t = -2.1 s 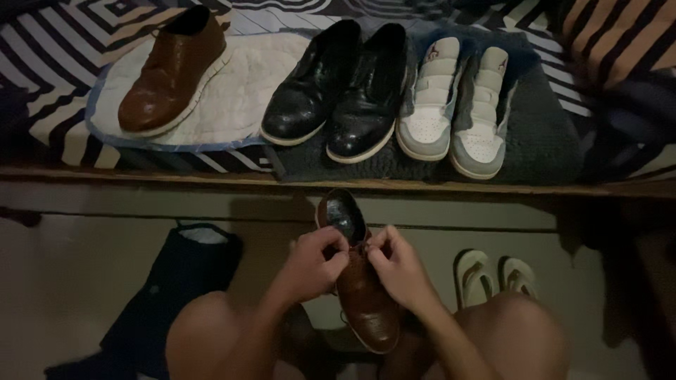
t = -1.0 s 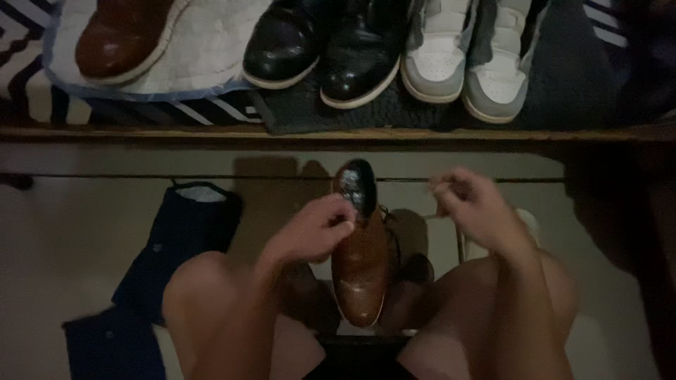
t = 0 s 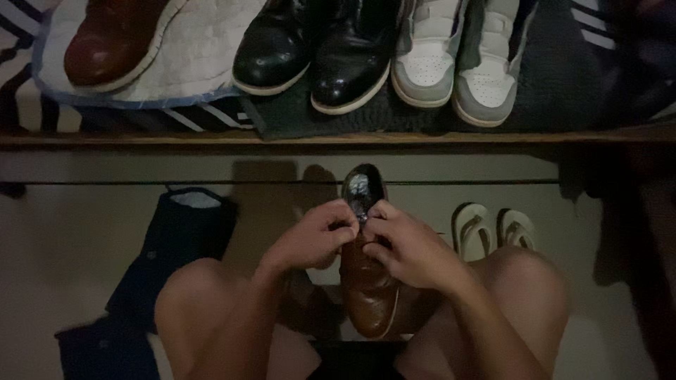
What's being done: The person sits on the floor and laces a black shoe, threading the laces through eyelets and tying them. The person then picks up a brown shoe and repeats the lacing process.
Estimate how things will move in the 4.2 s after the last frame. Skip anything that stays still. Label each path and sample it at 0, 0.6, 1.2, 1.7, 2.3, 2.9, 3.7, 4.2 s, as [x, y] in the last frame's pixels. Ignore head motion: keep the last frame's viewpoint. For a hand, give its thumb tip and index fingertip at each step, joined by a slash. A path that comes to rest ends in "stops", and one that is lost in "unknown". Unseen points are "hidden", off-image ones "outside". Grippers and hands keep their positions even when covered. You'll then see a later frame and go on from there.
brown leather shoe: [368, 255] [368, 257] [373, 250] [365, 237] [360, 244] [372, 242] [362, 254] [363, 262]
dark brown shoelace: [361, 234] [359, 235] [374, 225] [371, 250] [361, 230] [387, 212] [383, 225] [365, 234]
left hand: [351, 233]/[351, 235] [350, 231]/[354, 229] [355, 227]/[360, 222] [353, 219]/[356, 216] [348, 225]/[352, 224] [346, 223]/[348, 222] [338, 235]/[343, 234] [341, 238]/[347, 237]
right hand: [369, 250]/[372, 240] [363, 242]/[375, 241] [418, 187]/[406, 200] [382, 276]/[392, 279] [374, 233]/[366, 225] [420, 197]/[419, 205] [440, 210]/[435, 213] [376, 241]/[367, 228]

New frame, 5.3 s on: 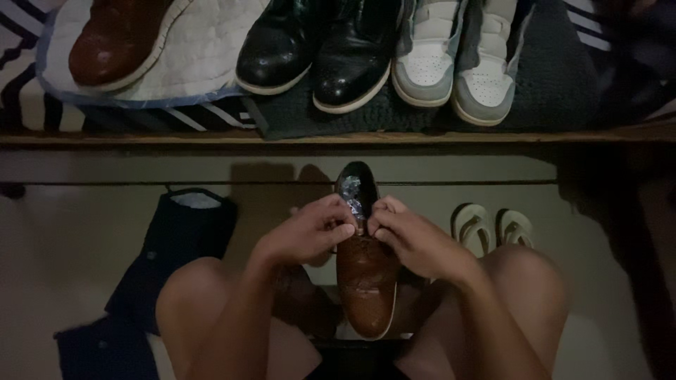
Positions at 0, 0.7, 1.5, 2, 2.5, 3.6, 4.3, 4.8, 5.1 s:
brown leather shoe: [365, 254] [359, 245] [361, 245] [361, 243] [354, 233] [365, 249] [372, 252] [384, 246] [364, 239]
dark brown shoelace: [365, 233] [354, 238] [360, 227] [376, 226] [344, 244] [364, 233] [373, 226] [418, 216] [429, 214]
left hand: [354, 229]/[353, 231] [349, 223]/[348, 227] [349, 209]/[346, 219] [350, 211]/[347, 216] [351, 204]/[348, 209] [356, 224]/[358, 226] [354, 218]/[355, 223] [359, 214]/[362, 219] [353, 212]/[352, 217]
right hand: [377, 236]/[374, 234] [356, 258]/[362, 258] [364, 230]/[363, 225] [390, 228]/[400, 245] [397, 220]/[395, 243] [371, 231]/[367, 244] [386, 220]/[386, 225] [502, 166]/[495, 200] [479, 187]/[490, 199]

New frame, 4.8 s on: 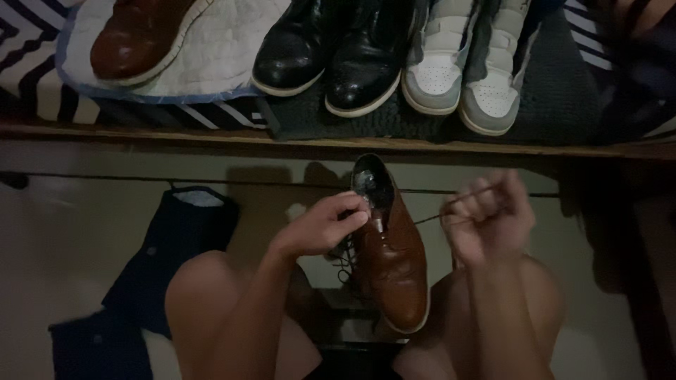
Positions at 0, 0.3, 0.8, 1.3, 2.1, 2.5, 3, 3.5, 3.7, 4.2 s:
brown leather shoe: [389, 248] [368, 241] [369, 247] [377, 257] [371, 247] [374, 205] [370, 232] [371, 247] [369, 260] [374, 255]
dark brown shoelace: [423, 220] [434, 218] [371, 229] [366, 239] [384, 241] [365, 252] [345, 263] [377, 241] [377, 246] [410, 247]
left hand: [365, 216]/[367, 221] [359, 213]/[358, 219] [358, 215]/[360, 221] [361, 210]/[359, 219] [359, 208]/[358, 211] [376, 221]/[372, 219] [356, 206]/[354, 215] [365, 217]/[357, 225] [364, 219]/[360, 227] [357, 216]/[357, 224]
right hand: [506, 174]/[498, 206] [484, 193]/[494, 205] [388, 239]/[385, 225] [373, 240]/[381, 235] [425, 221]/[413, 236] [384, 231]/[380, 251] [397, 241]/[390, 232] [380, 241]/[384, 251] [374, 259]/[382, 264] [437, 251]/[455, 255]

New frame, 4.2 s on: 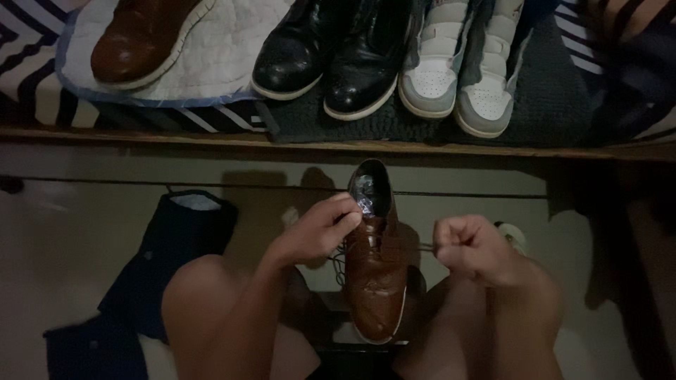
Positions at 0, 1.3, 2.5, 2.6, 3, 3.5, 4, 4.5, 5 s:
brown leather shoe: [374, 255] [360, 246] [374, 273] [377, 271] [354, 262] [369, 255] [363, 248] [358, 233] [354, 222]
dark brown shoelace: [410, 247] [408, 238] [353, 267] [357, 265] [362, 238] [387, 228] [418, 225] [366, 246] [342, 258]
left hand: [357, 217]/[357, 224] [347, 211]/[342, 223] [361, 221]/[350, 231] [362, 224]/[352, 234] [351, 215]/[343, 221] [358, 224]/[355, 225] [354, 229]/[352, 225] [351, 212]/[346, 212] [338, 200]/[340, 199]
right hand: [436, 251]/[454, 255] [450, 205]/[449, 193] [374, 265]/[390, 257] [384, 266]/[394, 257] [367, 243]/[369, 234] [401, 207]/[411, 200] [439, 195]/[452, 201] [423, 214]/[421, 235] [403, 280]/[386, 255]

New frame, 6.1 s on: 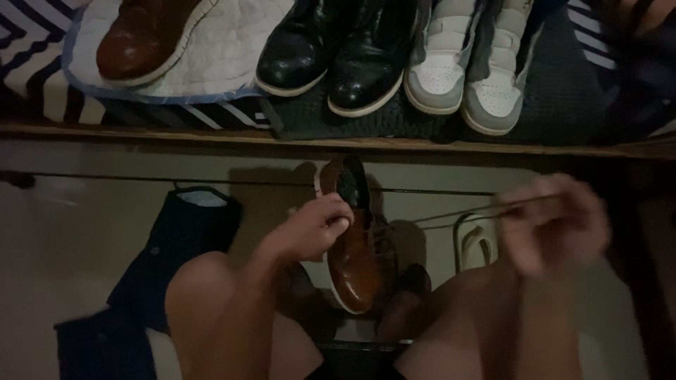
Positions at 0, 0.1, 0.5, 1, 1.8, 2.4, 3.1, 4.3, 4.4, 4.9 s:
brown leather shoe: [354, 237] [351, 237] [362, 237] [357, 242] [350, 240] [351, 238] [341, 234] [358, 252] [356, 258] [265, 168]
dark brown shoelace: [444, 220] [454, 219] [440, 218] [363, 242] [383, 227] [388, 232] [389, 244] hidden hidden hidden
left hand: [345, 222]/[348, 224] [349, 221]/[351, 225] [348, 216]/[351, 222] [345, 214]/[350, 217] [346, 221]/[347, 222] [341, 213]/[337, 218] [334, 208]/[327, 214] [336, 212]/[332, 218] [336, 224]/[330, 226] [243, 158]/[243, 166]
right hand: [575, 186]/[549, 197] [623, 185]/[606, 215] [512, 189]/[514, 205] [363, 246]/[359, 238] [405, 242]/[388, 212] [403, 223]/[403, 224] [448, 241]/[451, 241] [390, 229]/[388, 246] [394, 234]/[386, 250] [327, 115]/[323, 142]

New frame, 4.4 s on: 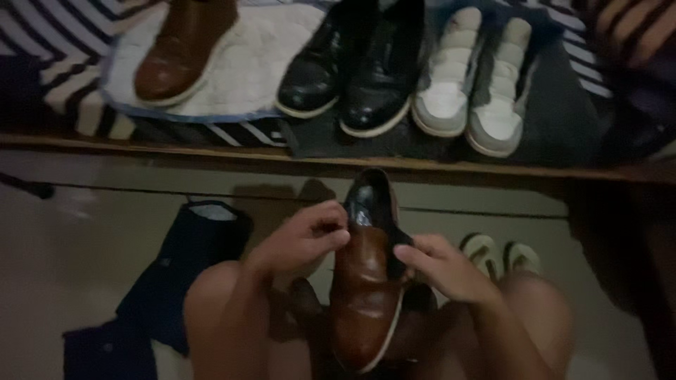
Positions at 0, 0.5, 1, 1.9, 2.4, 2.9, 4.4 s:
brown leather shoe: [367, 270] [285, 182] [240, 57] [242, 42] [249, 79] stops
brown leather shoe: [185, 49] [185, 49] [185, 49] [185, 49] [182, 46] outside [377, 263]
dark brown shoelace: hidden [164, 24] [164, 24] [164, 24] [164, 24] outside [380, 251]
left hand: [350, 236]/[344, 238] [262, 173]/[261, 180] [332, 210]/[335, 210] [283, 149]/[285, 148] [260, 151]/[264, 152] [299, 190]/[308, 189] [371, 259]/[362, 251]
right hand: [403, 247]/[396, 263] [345, 135]/[340, 160] [266, 21]/[279, 30] outside [190, 22]/outside outside [393, 259]/[394, 248]

